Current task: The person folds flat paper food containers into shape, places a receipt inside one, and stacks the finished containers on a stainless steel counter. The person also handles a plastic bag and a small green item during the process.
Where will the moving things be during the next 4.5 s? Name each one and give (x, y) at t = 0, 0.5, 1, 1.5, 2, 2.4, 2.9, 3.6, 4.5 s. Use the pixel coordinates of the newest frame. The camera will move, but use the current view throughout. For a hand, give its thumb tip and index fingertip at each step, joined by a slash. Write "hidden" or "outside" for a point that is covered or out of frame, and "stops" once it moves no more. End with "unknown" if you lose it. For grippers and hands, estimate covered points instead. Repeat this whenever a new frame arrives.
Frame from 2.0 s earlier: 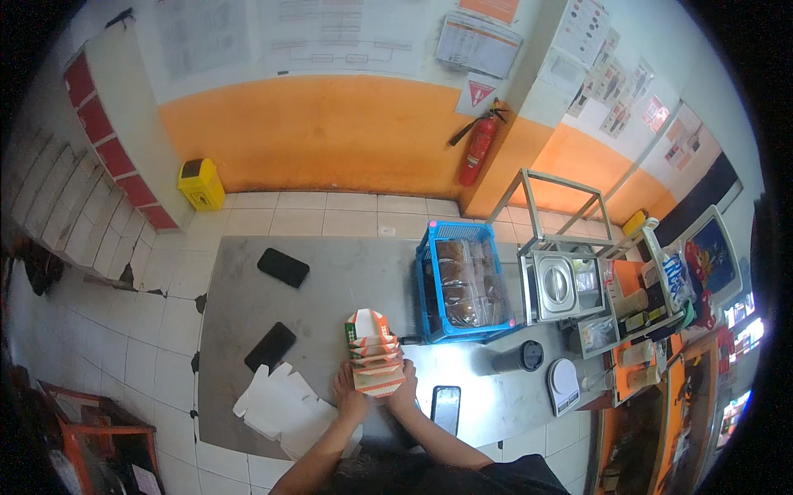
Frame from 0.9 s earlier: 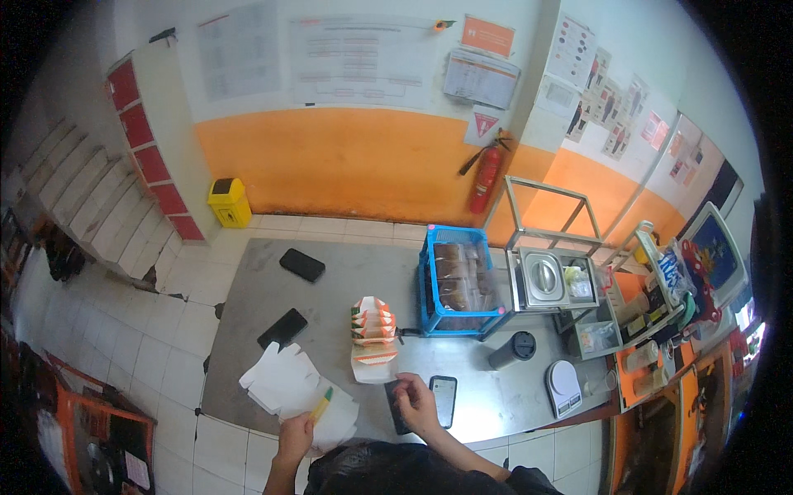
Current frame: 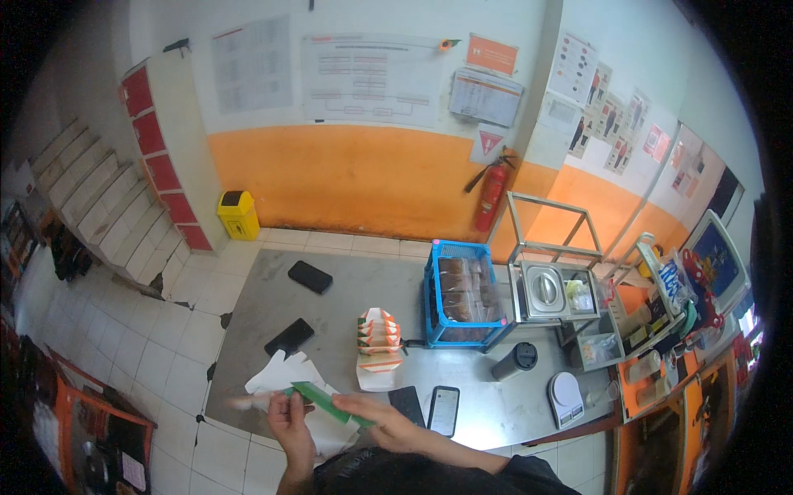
printed paper food container: (304, 400) (306, 427) (306, 416) (307, 425) (346, 426) (340, 405) (313, 422) (311, 408) (303, 365)
left hand: (296, 398)/(295, 396) (330, 405)/(318, 398) (337, 403)/(327, 392) (348, 410)/(340, 397) (363, 423)/(356, 407) (366, 416)/(353, 394) (362, 421)/(354, 408) (349, 411)/(349, 401) (343, 418)/(343, 413)
right hand: (356, 430)/(334, 401) (355, 414)/(354, 399) (362, 404)/(361, 398) (359, 408)/(354, 402) (363, 419)/(356, 396) (367, 400)/(365, 397) (360, 407)/(364, 410) (360, 415)/(357, 409) (361, 423)/(366, 373)

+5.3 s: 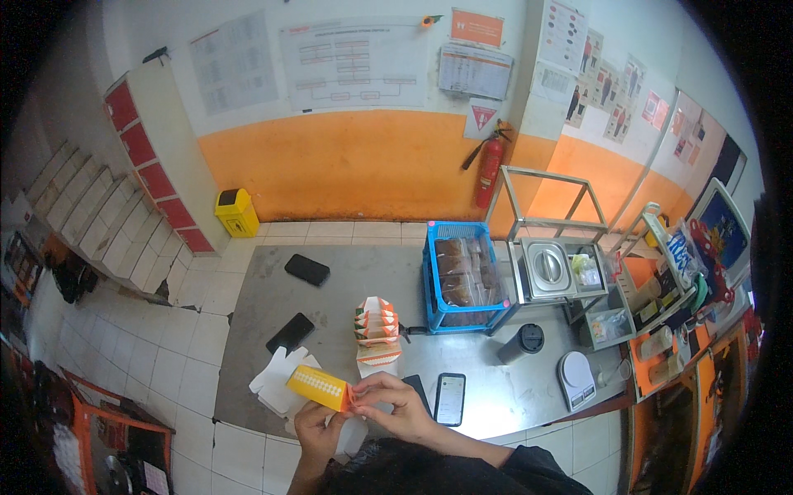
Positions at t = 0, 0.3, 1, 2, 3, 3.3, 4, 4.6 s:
left hand: (352, 411)/(345, 398) (351, 416)/(342, 398) (368, 420)/(347, 390) (342, 395)/(333, 381) (345, 407)/(346, 399) (342, 409)/(340, 382) (343, 403)/(346, 396) (317, 388)/(328, 382)
right hand: (359, 413)/(354, 404) (357, 420)/(351, 411) (367, 398)/(355, 378) (358, 400)/(355, 391) (354, 415)/(352, 408) (353, 412)/(361, 403) (354, 433)/(347, 398) (353, 435)/(344, 419)

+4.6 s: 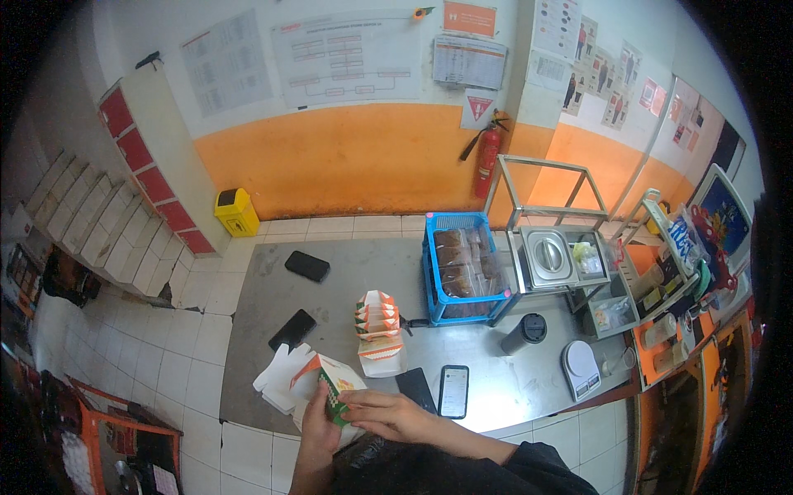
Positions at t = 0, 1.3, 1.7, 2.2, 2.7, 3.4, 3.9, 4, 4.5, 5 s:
printed paper food container: (330, 384) (293, 393) (303, 373) (307, 356) (327, 400) (322, 403) (356, 401) (366, 400) (369, 420) (404, 396)
left hand: (319, 384)/(330, 378) (352, 401)/(337, 389) (349, 400)/(341, 388) (355, 407)/(352, 395) (334, 396)/(330, 391) (343, 403)/(337, 395) (352, 400)/(354, 392) (341, 395)/(338, 385) (337, 400)/(335, 395) (360, 381)/(356, 370)
right hand: (356, 430)/(345, 414) (364, 400)/(358, 394) (359, 395)/(355, 383) (366, 399)/(361, 364) (360, 405)/(353, 396) (358, 413)/(354, 407) (365, 396)/(357, 375) (375, 388)/(366, 375) (385, 401)/(377, 396) (416, 390)/(414, 376)

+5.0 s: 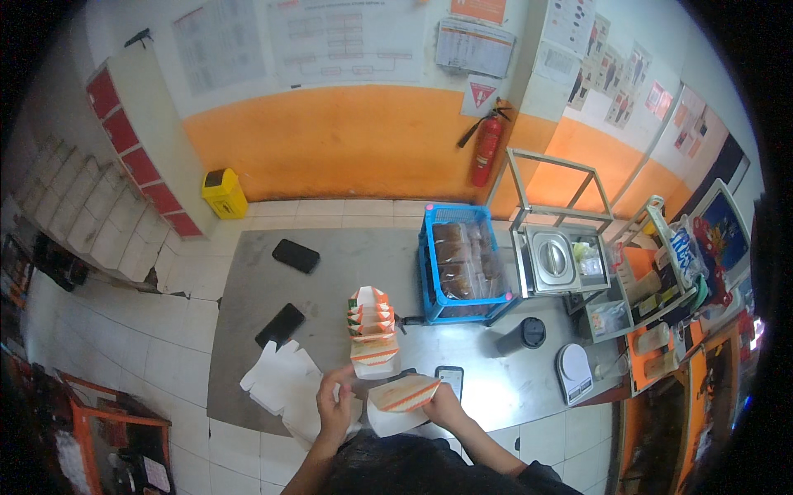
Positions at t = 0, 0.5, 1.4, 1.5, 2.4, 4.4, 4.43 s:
printed paper food container: (400, 403) (382, 364) (377, 354) stops
printed paper food container: (295, 390) (295, 390) (295, 390) (295, 390) (302, 392) (299, 448) (299, 448)
left hand: (352, 384)/(348, 372) (369, 373)/(356, 350) (372, 368)/(363, 346) (374, 365)/(362, 343) (331, 421)/(324, 411) (322, 415)/(306, 398) (323, 415)/(307, 398)
right hand: (411, 393)/(409, 378) (391, 363)/(393, 346) (381, 356)/(401, 330) (379, 356)/(399, 329) (411, 380)/(407, 370) (351, 416)/(345, 404) (353, 414)/(346, 404)

